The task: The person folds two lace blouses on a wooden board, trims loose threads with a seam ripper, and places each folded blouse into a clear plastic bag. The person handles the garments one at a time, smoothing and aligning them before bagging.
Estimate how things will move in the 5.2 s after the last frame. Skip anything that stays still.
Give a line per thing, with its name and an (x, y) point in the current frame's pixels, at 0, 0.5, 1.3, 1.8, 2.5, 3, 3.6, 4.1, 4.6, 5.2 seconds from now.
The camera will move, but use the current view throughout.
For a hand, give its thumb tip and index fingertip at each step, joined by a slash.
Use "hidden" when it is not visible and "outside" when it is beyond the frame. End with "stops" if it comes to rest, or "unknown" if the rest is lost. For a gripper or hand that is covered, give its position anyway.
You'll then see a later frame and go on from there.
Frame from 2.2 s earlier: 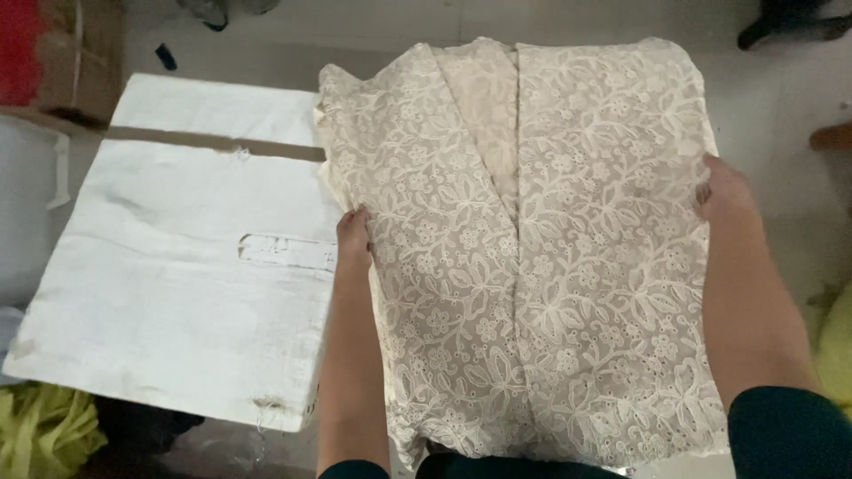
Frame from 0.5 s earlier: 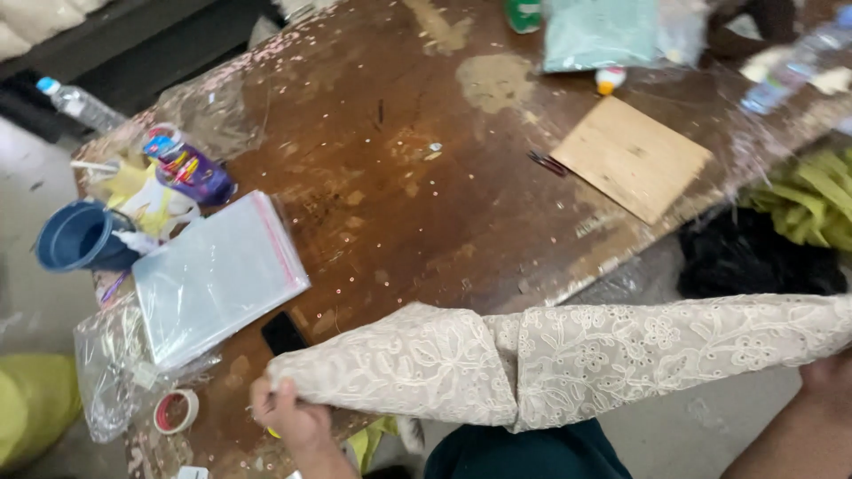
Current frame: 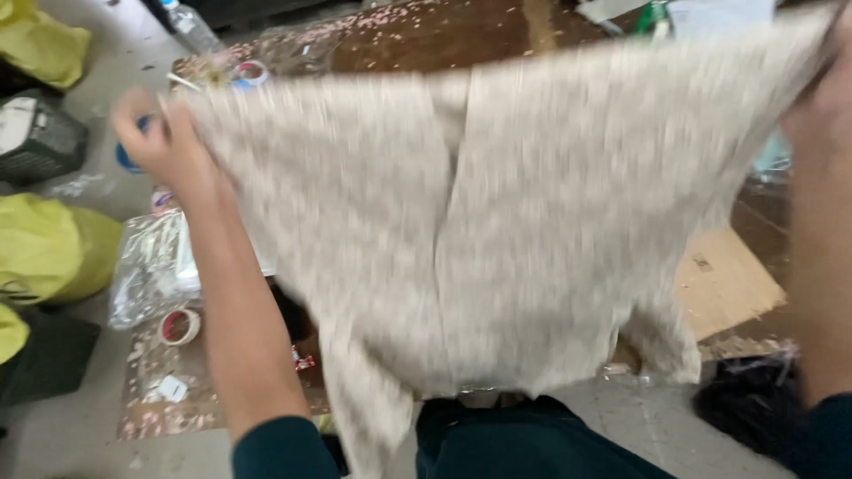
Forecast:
beige lace blouse: (473, 220) (420, 56) (477, 224) (492, 254) (487, 244) stops
wooden folding board: (726, 279) (726, 279) (726, 279) (726, 279) (712, 282) (719, 281) (729, 175) (475, 225) (446, 124) (450, 136)
left hand: (165, 107)/(140, 106) (59, 81)/(52, 60) (337, 309)/(339, 312) (340, 343)/(342, 344) (476, 323)/(482, 301) (473, 328)/(480, 304) (457, 279)/(462, 267) (435, 248)/(425, 238) (424, 178)/(411, 166) (355, 328)/(336, 326)
right hand: (841, 50)/(802, 44) (756, 91)/(740, 83) (634, 256)/(634, 266) (659, 301)/(662, 318) (681, 336)/(697, 380) (702, 346)/(702, 368) (758, 239)/(749, 251) (525, 195)/(537, 205) (467, 176)/(464, 157) (443, 224)/(436, 207)

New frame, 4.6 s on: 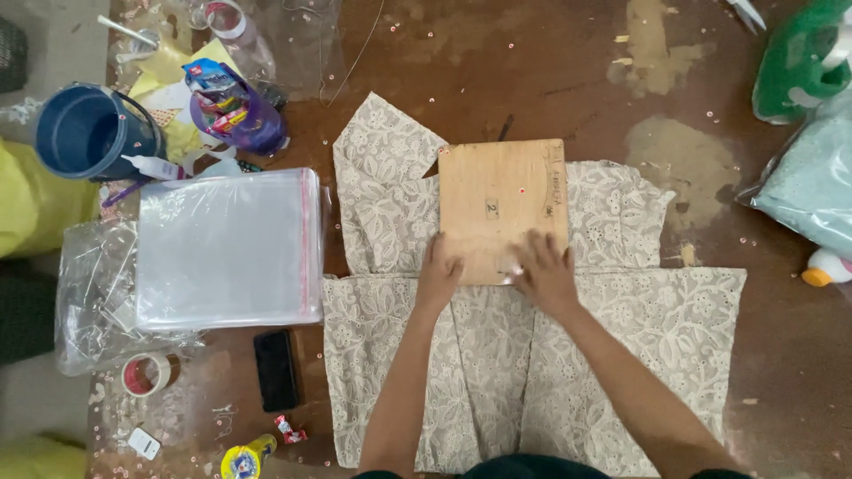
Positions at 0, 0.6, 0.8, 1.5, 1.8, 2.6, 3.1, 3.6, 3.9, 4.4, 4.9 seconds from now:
beige lace blouse: (506, 319) (506, 319) (508, 299) (540, 302) (554, 294) (551, 302) (580, 302) (572, 300) stops
wooden folding board: (503, 210) (522, 204) stops
left hand: (459, 259)/(442, 233) (358, 448)/(334, 438) (340, 460)/(318, 450) outside (456, 449)/(463, 444) (427, 425)/(416, 376) (510, 451)/(506, 398) outside/(481, 449) outside/(469, 457) outside/(479, 468) outside/(512, 451)
right hand: (516, 266)/(516, 237) (480, 338)/(471, 309) (428, 408)/(411, 383) (516, 409)/(522, 378) (518, 387)/(543, 370) (390, 282)/(405, 248) (528, 456)/(529, 433) (512, 476)/(505, 461) outside (548, 467)/(542, 468) (526, 375)/(524, 363)

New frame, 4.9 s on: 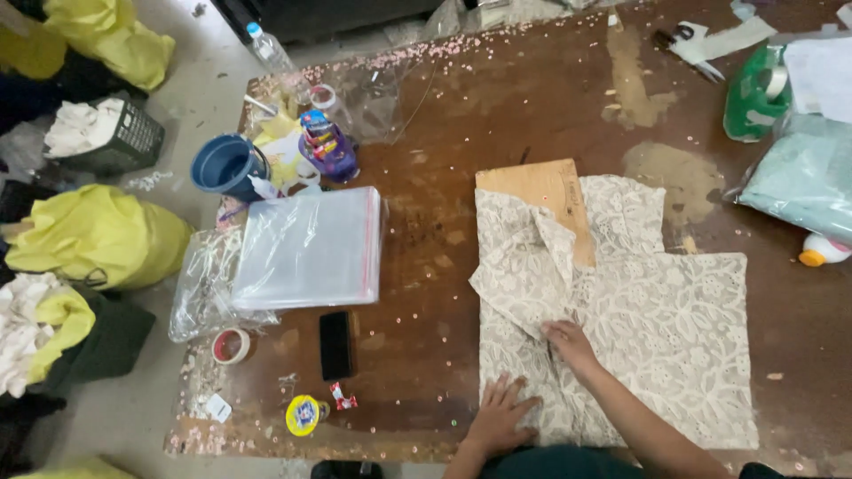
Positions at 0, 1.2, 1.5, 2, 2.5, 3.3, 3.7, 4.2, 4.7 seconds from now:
beige lace blouse: (592, 313) (596, 317) (592, 321) (590, 316) (595, 314) (607, 309) (588, 294) (565, 299) (569, 292)
left hand: (536, 430)/(538, 397) (539, 433)/(542, 398) (538, 434)/(542, 399) (513, 416)/(527, 405) (558, 408)/(559, 386) (734, 397)/(739, 394) (548, 398)/(555, 394) (523, 402)/(531, 389) (605, 359)/(590, 337)
right hand: (546, 323)/(546, 321) (738, 362)/(733, 361) (675, 339)/(674, 326) (561, 425)/(560, 403) (635, 388)/(629, 372) (748, 304)/(752, 274) (542, 291)/(541, 262) (526, 298)/(526, 292) (669, 245)/(675, 246)

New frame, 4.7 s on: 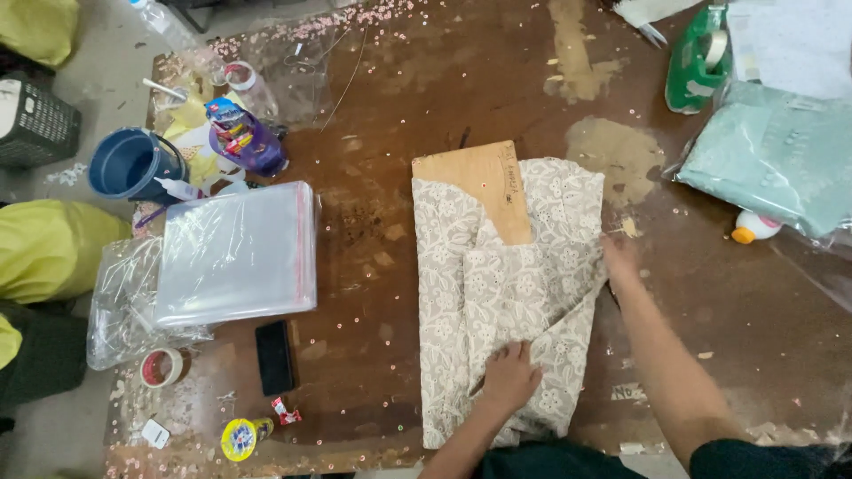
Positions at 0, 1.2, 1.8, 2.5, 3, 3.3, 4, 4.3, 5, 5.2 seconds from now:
beige lace blouse: (506, 293) (470, 307) (476, 302) (471, 280) (465, 304) (468, 310) (466, 308) (462, 312) (460, 291) (473, 297)
left hand: (540, 364)/(526, 340) (467, 419)/(457, 432) (490, 262)/(490, 251) (328, 244)/(348, 228) (332, 312)/(315, 296) (351, 349)/(330, 312) (304, 329)/(301, 349) (274, 303)/(276, 326) (341, 251)/(326, 224) (505, 211)/(491, 175)
right hand: (605, 236)/(612, 236) (487, 390)/(485, 363) (470, 389)/(469, 357) (474, 387)/(473, 354) (468, 392)/(468, 361) stops

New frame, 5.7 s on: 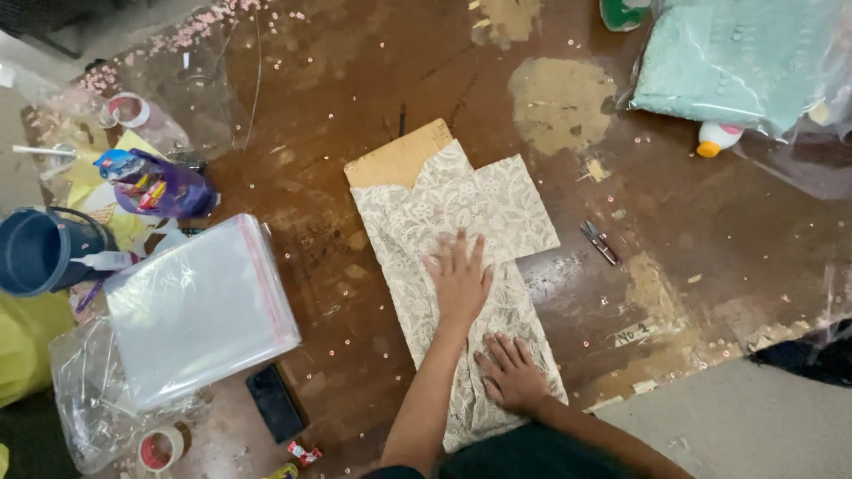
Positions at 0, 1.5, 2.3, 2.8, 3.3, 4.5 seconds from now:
beige lace blouse: (473, 253) (459, 299) (431, 229) (431, 250) (465, 328) (460, 328)
wooden folding board: (397, 160) (397, 160) (397, 160) (396, 167) (507, 406) (510, 418)
left hand: (498, 268)/(493, 239) (423, 388)/(446, 366) (366, 245)/(359, 247) (375, 270)/(363, 260) (416, 379)/(413, 357) (434, 390)/(429, 371)
right hand: (485, 379)/(476, 350) (528, 343)/(503, 333) (478, 202)/(489, 203) (466, 242)/(481, 223) (507, 292)/(497, 273) (520, 350)/(527, 336)

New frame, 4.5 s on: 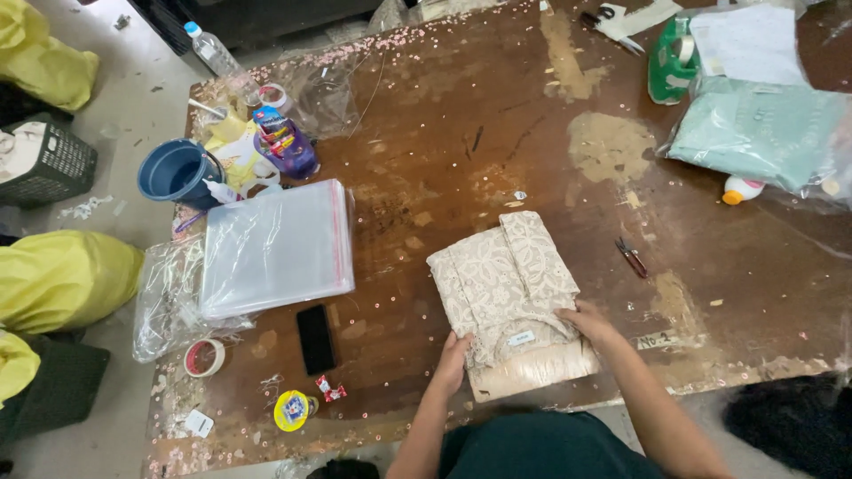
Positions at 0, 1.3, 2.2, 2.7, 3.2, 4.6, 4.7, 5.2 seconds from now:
beige lace blouse: (503, 286) (514, 272) (504, 302) (499, 319) (527, 278) (528, 296) (553, 303) (648, 342)
wooden folding board: (535, 371) (565, 345) (735, 263) stops
clear plastic bag: hidden hidden hidden hidden hidden (420, 264) (443, 285) (483, 317)
left hand: (472, 332)/(467, 325) (494, 328)/(482, 326) (481, 348)/(475, 346) (474, 329)/(447, 328) (530, 325)/(521, 296) (447, 314)/(445, 316) (483, 340)/(482, 335) (556, 348)/(545, 322)
right hand: (554, 311)/(559, 307) (575, 353)/(580, 353) (735, 311)/(762, 316) (526, 299)/(534, 290) (511, 295)/(534, 278) (518, 293)/(537, 287) (543, 303)/(563, 295) (635, 347)/(654, 342)

